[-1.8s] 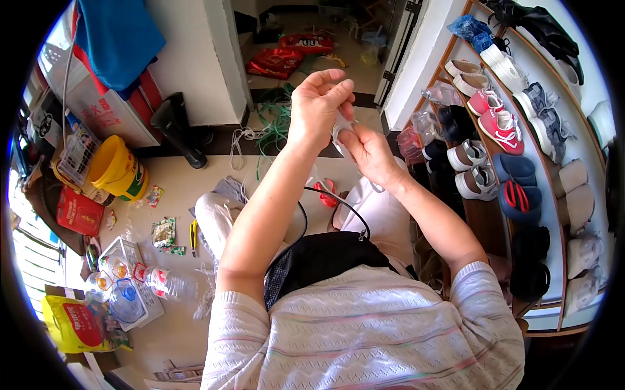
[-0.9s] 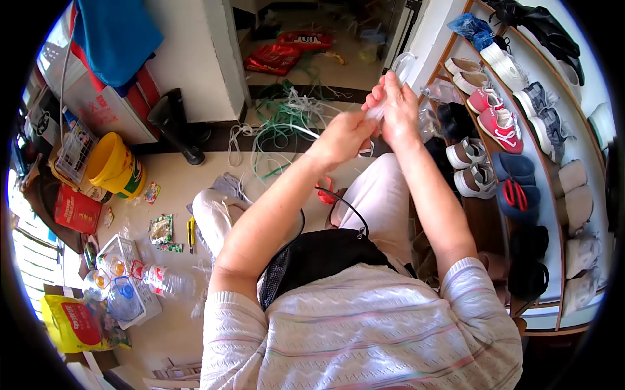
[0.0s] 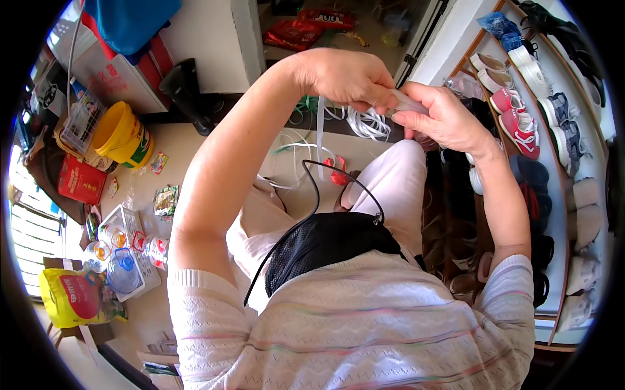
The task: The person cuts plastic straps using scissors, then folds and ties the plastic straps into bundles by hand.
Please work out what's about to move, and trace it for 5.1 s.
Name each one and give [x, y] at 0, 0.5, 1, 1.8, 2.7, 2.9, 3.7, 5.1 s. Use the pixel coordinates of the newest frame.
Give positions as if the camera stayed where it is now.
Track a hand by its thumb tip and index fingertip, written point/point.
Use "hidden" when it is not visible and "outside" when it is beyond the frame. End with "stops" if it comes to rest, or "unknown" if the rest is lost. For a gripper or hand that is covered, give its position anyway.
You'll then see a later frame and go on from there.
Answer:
white plastic strap: [398, 100] [401, 104] [424, 68] [392, 62] [426, 78] [433, 81] [421, 95] [427, 71]
left hand: [399, 105]/[379, 114] [399, 105]/[375, 118] [373, 70]/[377, 69] [383, 51]/[393, 50] [426, 101]/[416, 118] [434, 113]/[423, 121] [400, 101]/[393, 101] [409, 89]/[411, 91]
right hand: [393, 118]/[396, 115] [402, 115]/[402, 96] [429, 74]/[421, 80] [394, 73]/[385, 70] [433, 56]/[412, 64] [441, 61]/[417, 70] [456, 82]/[453, 49] [438, 92]/[442, 98]

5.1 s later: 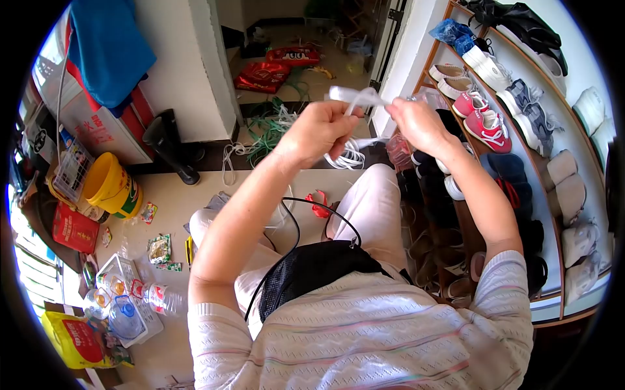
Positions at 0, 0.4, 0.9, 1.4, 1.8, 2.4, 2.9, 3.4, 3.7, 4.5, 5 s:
white plastic strap: [373, 100] [364, 172] [382, 98] [371, 175] [391, 97] [370, 123] [371, 163] [378, 109] [378, 109] [383, 107] [369, 178]
left hand: [356, 122]/[360, 122] [362, 161]/[359, 166] [383, 140]/[394, 152] [355, 152]/[358, 149] [374, 151]/[378, 150] [372, 147]/[370, 144] [369, 159]/[371, 154] [378, 159]/[377, 155] [365, 159]/[363, 161] [380, 168]/[381, 167] [353, 154]/[352, 149]
right hand: [388, 116]/[394, 121] [390, 174]/[400, 183] [388, 107]/[387, 125] [395, 175]/[400, 175] [398, 112]/[402, 129] [387, 139]/[393, 147] [391, 171]/[398, 182] [387, 125]/[391, 133] [387, 130]/[392, 143] [391, 126]/[390, 137] [392, 179]/[394, 177]

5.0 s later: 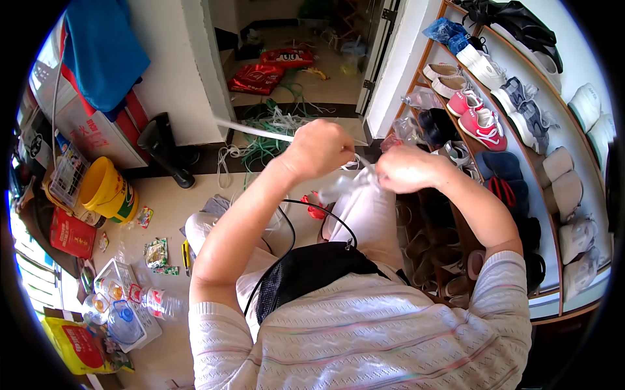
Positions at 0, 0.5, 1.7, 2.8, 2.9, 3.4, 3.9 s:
white plastic strap: [363, 179] [358, 119] [353, 144] [344, 174] [341, 171] [353, 161] [354, 168]
left hand: [346, 156]/[346, 151] [349, 150]/[350, 149] [346, 169]/[352, 143] [344, 180]/[347, 163] [343, 174]/[342, 165] [334, 173]/[334, 173] [313, 156]/[308, 159]
right hand: [387, 180]/[389, 178] [368, 136]/[371, 148] [366, 143]/[353, 166] [353, 167]/[332, 192] [354, 161]/[331, 173] [368, 155]/[349, 164] [366, 165]/[344, 171]

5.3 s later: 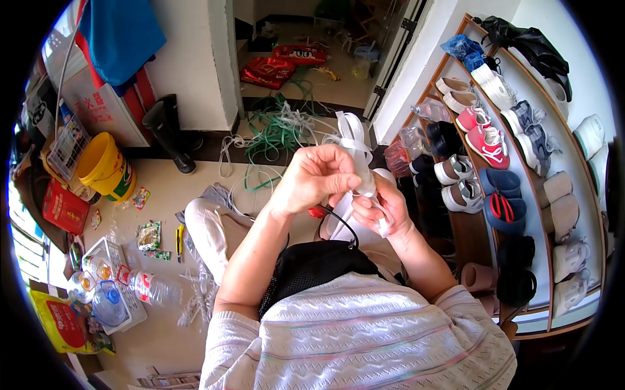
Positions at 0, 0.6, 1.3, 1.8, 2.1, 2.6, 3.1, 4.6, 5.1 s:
white plastic strap: [362, 171] [360, 169] [361, 173] [348, 173] [313, 164] [122, 228] hidden hidden hidden
white plastic strap: [261, 178] [261, 178] [261, 178] [261, 178] [261, 178] [261, 178] [261, 178] [269, 116] [246, 86]
left hand: [356, 182]/[347, 178] [350, 153]/[339, 151] [333, 145]/[334, 144] [306, 133]/[316, 127] [291, 138]/[298, 137] [134, 224]/[137, 229] [175, 243]/[165, 246] [261, 123]/[261, 119] [199, 77]/[206, 81]
right hand: [375, 170]/[360, 186] [377, 174]/[358, 174] [378, 175]/[352, 184] [369, 174]/[341, 182] [348, 175]/[334, 169] [364, 179]/[366, 167] [363, 170]/[366, 165] [338, 150]/[339, 146] [331, 127]/[327, 131]

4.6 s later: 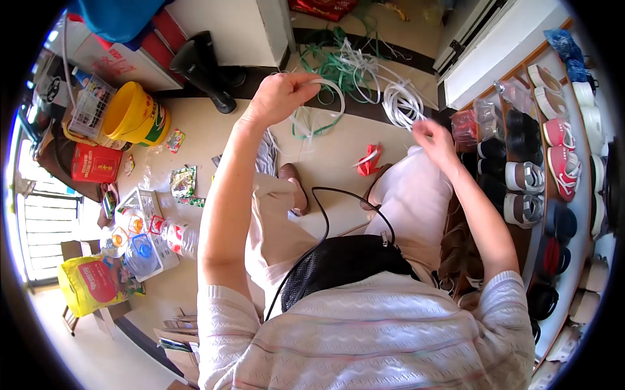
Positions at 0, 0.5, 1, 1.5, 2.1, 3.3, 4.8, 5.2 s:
white plastic strap: [330, 93] [281, 69] [342, 46] [451, 143] [477, 163] [483, 194] [434, 183] [424, 203]
left hand: [315, 88]/[316, 79] [192, 50]/[212, 49] [195, 114]/[200, 74] [406, 154]/[396, 145] [443, 153]/[440, 133] [466, 188]/[464, 189] [425, 192]/[426, 174] [415, 204]/[409, 194]
right hand: [413, 131]/[414, 124] [429, 144]/[420, 143] [477, 141]/[470, 144] [496, 170]/[486, 169] [496, 175]/[485, 174] [523, 105]/[515, 92] [450, 194]/[456, 189] [451, 214]/[455, 208]

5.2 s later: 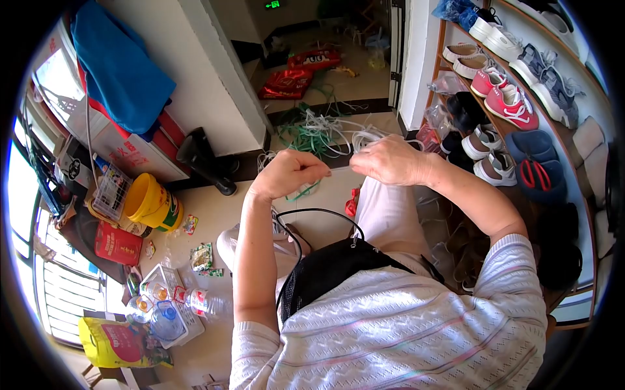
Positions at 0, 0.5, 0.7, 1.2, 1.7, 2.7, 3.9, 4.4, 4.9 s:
white plastic strap: [338, 170] [330, 137] [317, 133] [308, 129] [316, 132] [318, 151] [318, 143] [322, 132] [352, 128]
left hand: [323, 168]/[324, 168] [314, 135]/[321, 136] [304, 123]/[313, 122] [292, 101]/[302, 101] [311, 103]/[319, 97] [327, 155]/[324, 158] [290, 115]/[320, 110] [325, 124]/[327, 114] [344, 150]/[343, 167]
right hand: [359, 168]/[363, 163] [343, 140]/[346, 139] [329, 145]/[329, 143] [300, 136]/[295, 137] [305, 131]/[308, 137] [334, 160]/[340, 149] [314, 132]/[307, 141] [326, 120]/[315, 133] [356, 99]/[343, 103]

